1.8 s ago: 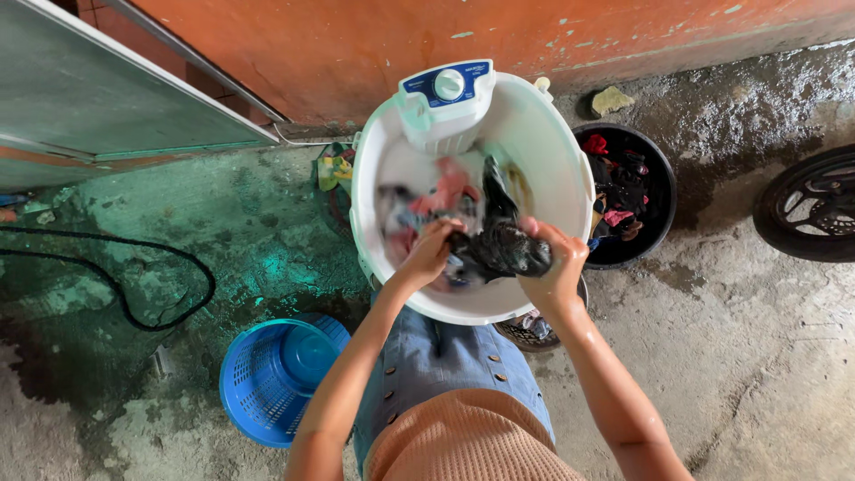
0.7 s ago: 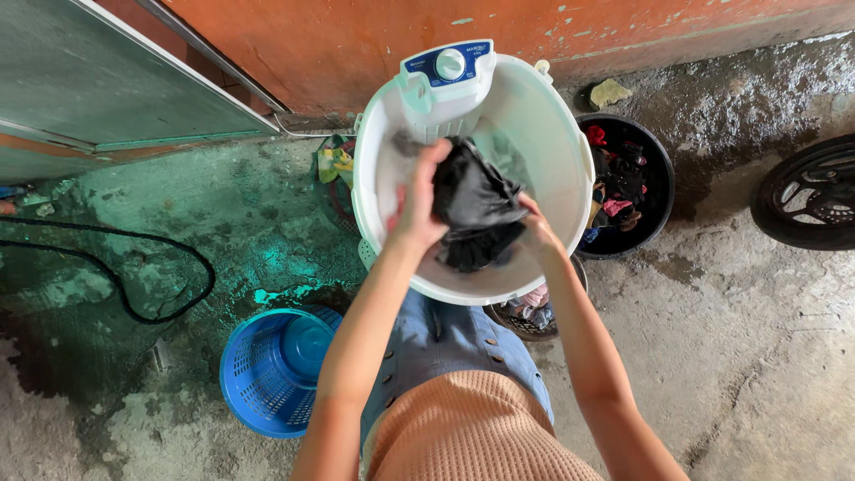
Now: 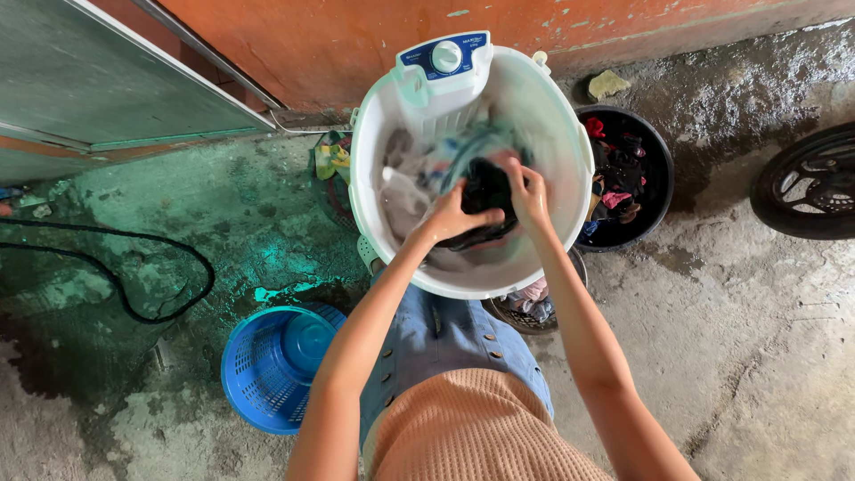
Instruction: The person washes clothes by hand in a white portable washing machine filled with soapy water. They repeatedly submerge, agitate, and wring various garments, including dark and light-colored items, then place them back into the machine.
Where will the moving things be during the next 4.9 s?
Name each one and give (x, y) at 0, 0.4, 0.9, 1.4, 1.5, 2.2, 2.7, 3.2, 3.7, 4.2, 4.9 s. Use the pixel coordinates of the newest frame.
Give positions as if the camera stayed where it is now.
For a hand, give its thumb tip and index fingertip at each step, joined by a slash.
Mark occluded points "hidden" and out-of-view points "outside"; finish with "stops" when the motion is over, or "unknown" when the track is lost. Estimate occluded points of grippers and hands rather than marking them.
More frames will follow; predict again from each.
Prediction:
black garment: (481, 203) (485, 190) (493, 218) (484, 221) (486, 222) (487, 219) (470, 218) (472, 190) (502, 179) (464, 209) (470, 197)
left hand: (493, 215)/(475, 196) (492, 189)/(487, 189) (463, 187)/(462, 195) (482, 206)/(475, 185) (483, 224)/(475, 194) (484, 213)/(487, 198) (474, 185)/(491, 192) (477, 202)/(474, 204) (504, 146)/(518, 150) (440, 163)/(461, 170) (447, 208)/(428, 202)
right hand: (508, 166)/(503, 176) (489, 211)/(497, 185) (542, 184)/(523, 180) (522, 193)/(520, 189) (515, 203)/(514, 194) (505, 229)/(503, 203) (488, 207)/(484, 197) (491, 183)/(481, 166) (498, 203)/(481, 199) (505, 175)/(489, 176) (503, 170)/(508, 188)

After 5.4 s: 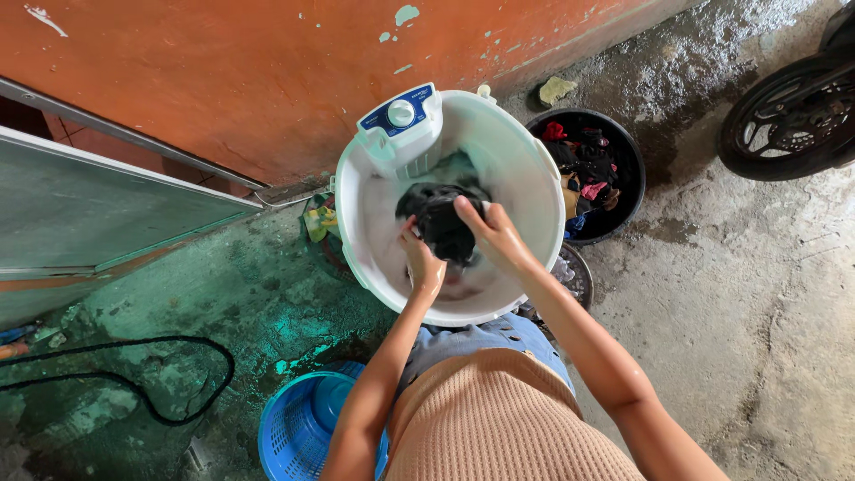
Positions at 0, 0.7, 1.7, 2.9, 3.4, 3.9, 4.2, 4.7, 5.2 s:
black garment: (444, 222) (474, 243) (440, 265) (423, 255) (448, 248) (397, 258) (396, 260) (422, 267) (460, 221)
left hand: (450, 239)/(415, 220) (422, 215)/(428, 228) (451, 211)/(471, 216) (427, 203)/(429, 212) (457, 203)/(470, 223) (440, 203)/(444, 231) (443, 201)/(449, 226) (476, 194)/(456, 170) (475, 239)/(469, 213)
right hand: (461, 203)/(469, 232) (568, 173)/(573, 199) (451, 204)/(453, 218) (489, 199)/(482, 213) (488, 194)/(488, 198) (518, 239)/(522, 224) (510, 248)/(515, 224) (469, 219)/(486, 187) (500, 182)/(523, 158)

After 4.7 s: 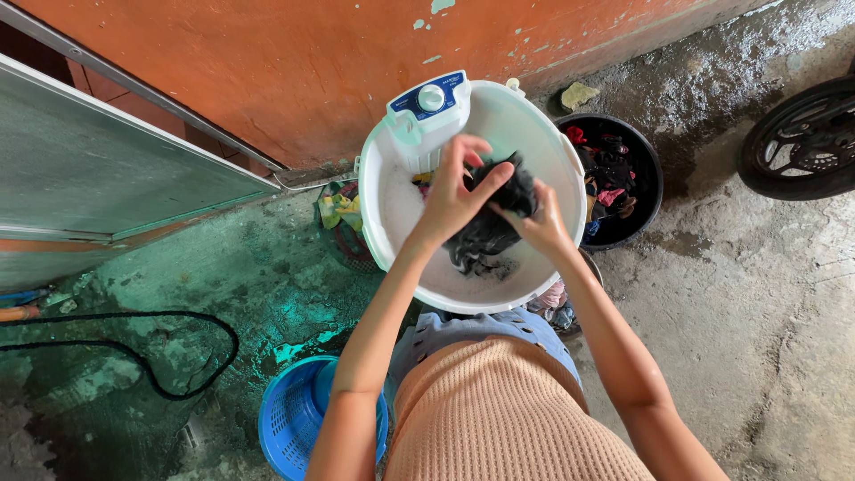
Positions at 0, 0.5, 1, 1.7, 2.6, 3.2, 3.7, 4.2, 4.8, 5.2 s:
black garment: (494, 211) (529, 172) (533, 172) (491, 221) (479, 216) (477, 231) (474, 211) stops
left hand: (511, 173)/(490, 150) (498, 224)/(493, 198) (440, 187)/(462, 178) (455, 198)/(466, 206) (397, 191)/(401, 193) (436, 229)/(409, 214) (462, 253)/(445, 239) (377, 366)/(369, 344) (456, 234)/(448, 219) (424, 263)/(408, 239)
right hand: (493, 204)/(513, 173) (531, 167)/(556, 145) (576, 164)/(593, 135) (504, 184)/(516, 172) (509, 182)/(512, 198) (530, 219)/(532, 203) (515, 242)/(519, 224) (576, 378)/(578, 364) (549, 246)/(540, 236) (558, 261)/(591, 234)

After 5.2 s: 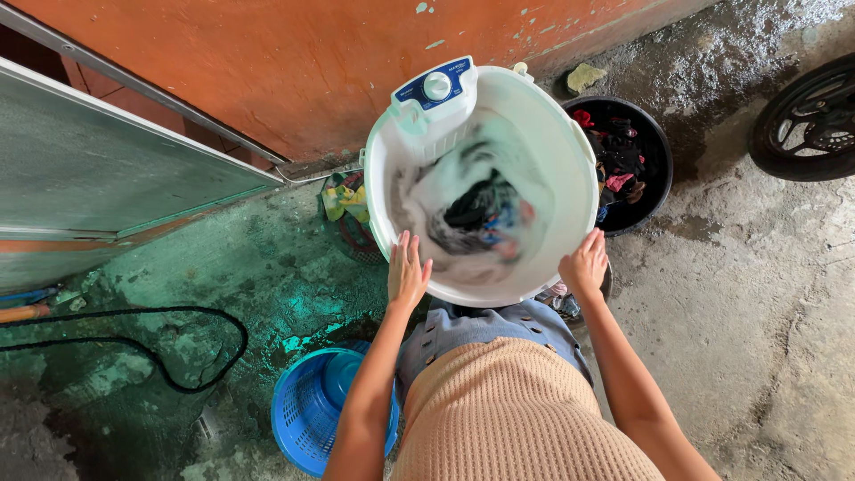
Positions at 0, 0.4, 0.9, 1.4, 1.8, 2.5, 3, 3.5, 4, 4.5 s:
left hand: (431, 259)/(414, 236) (436, 263)/(421, 235) (437, 263)/(422, 234) (438, 261)/(424, 228) (444, 253)/(432, 220) (433, 231)/(421, 206) (431, 234)/(417, 208) (427, 239)/(408, 215) (430, 240)/(413, 216) (432, 238)/(418, 210)
right hand: (568, 253)/(601, 225) (560, 255)/(596, 229) (559, 250)/(599, 228) (561, 249)/(597, 225) (526, 261)/(534, 233) (528, 245)/(536, 234) (528, 249)/(535, 235) (525, 251)/(535, 234) (525, 250)/(535, 237) (525, 258)/(534, 252)

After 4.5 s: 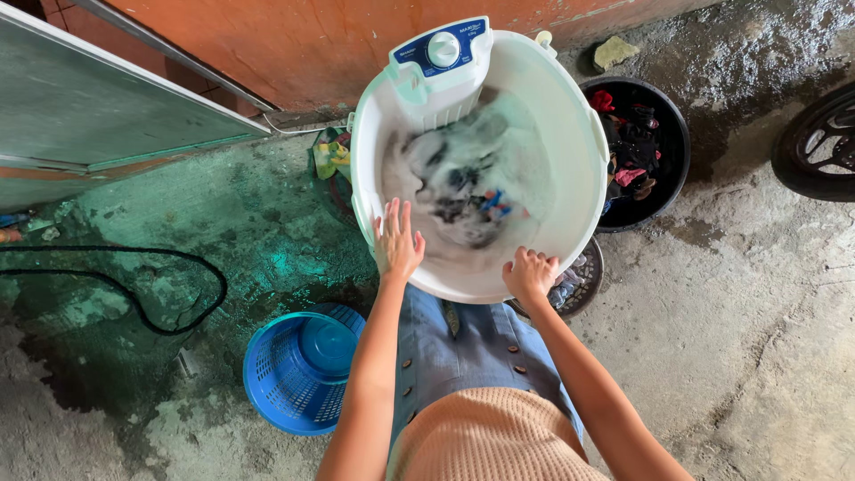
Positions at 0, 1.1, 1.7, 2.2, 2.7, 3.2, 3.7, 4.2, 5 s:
blue, white and red patterned garment: (494, 204) (494, 204) (494, 204) (462, 225) (464, 204) (470, 211) (470, 211) (470, 211) hidden
left hand: (416, 234)/(404, 202) (417, 233)/(400, 208) (416, 232)/(399, 208) (416, 231)/(400, 211) (414, 230)/(400, 213) (410, 232)/(400, 212) (412, 226)/(405, 217) (409, 219)/(401, 212) (413, 222)/(405, 222)
right hand: (511, 265)/(521, 261) (470, 218)/(501, 198) (460, 199)/(484, 180) (448, 258)/(451, 261) (476, 244)/(477, 243) (505, 239)/(502, 232) (487, 193)/(516, 158) (475, 186)/(491, 152) (427, 271)/(426, 249)

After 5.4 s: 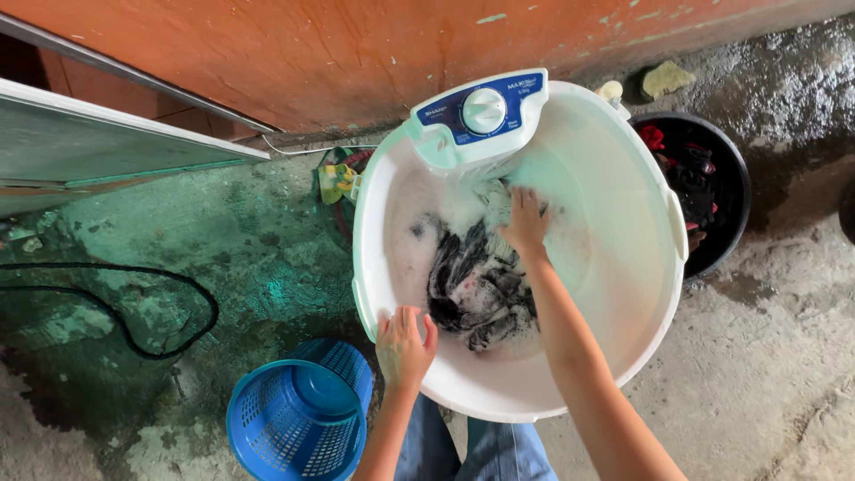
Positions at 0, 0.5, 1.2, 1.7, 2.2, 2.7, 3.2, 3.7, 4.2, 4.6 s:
off-white garment: (500, 214) (482, 273) (516, 425) outside outside outside outside outside outside (534, 407)
left hand: (423, 314)/(414, 312) (421, 312)/(414, 319) (498, 325)/(492, 295) (511, 344)/(488, 307) (532, 345)/(517, 312) (522, 312)/(507, 276) (571, 341)/(559, 319) (555, 331)/(541, 335) (523, 374)/(518, 339) (515, 255)/(522, 225)
right hand: (497, 231)/(514, 192) (462, 285)/(479, 280) (507, 416)/(508, 396) (768, 402)/(796, 373) outside/(721, 402) outside outside (648, 322)/(672, 272) (568, 298)/(543, 264) (552, 306)/(519, 284)

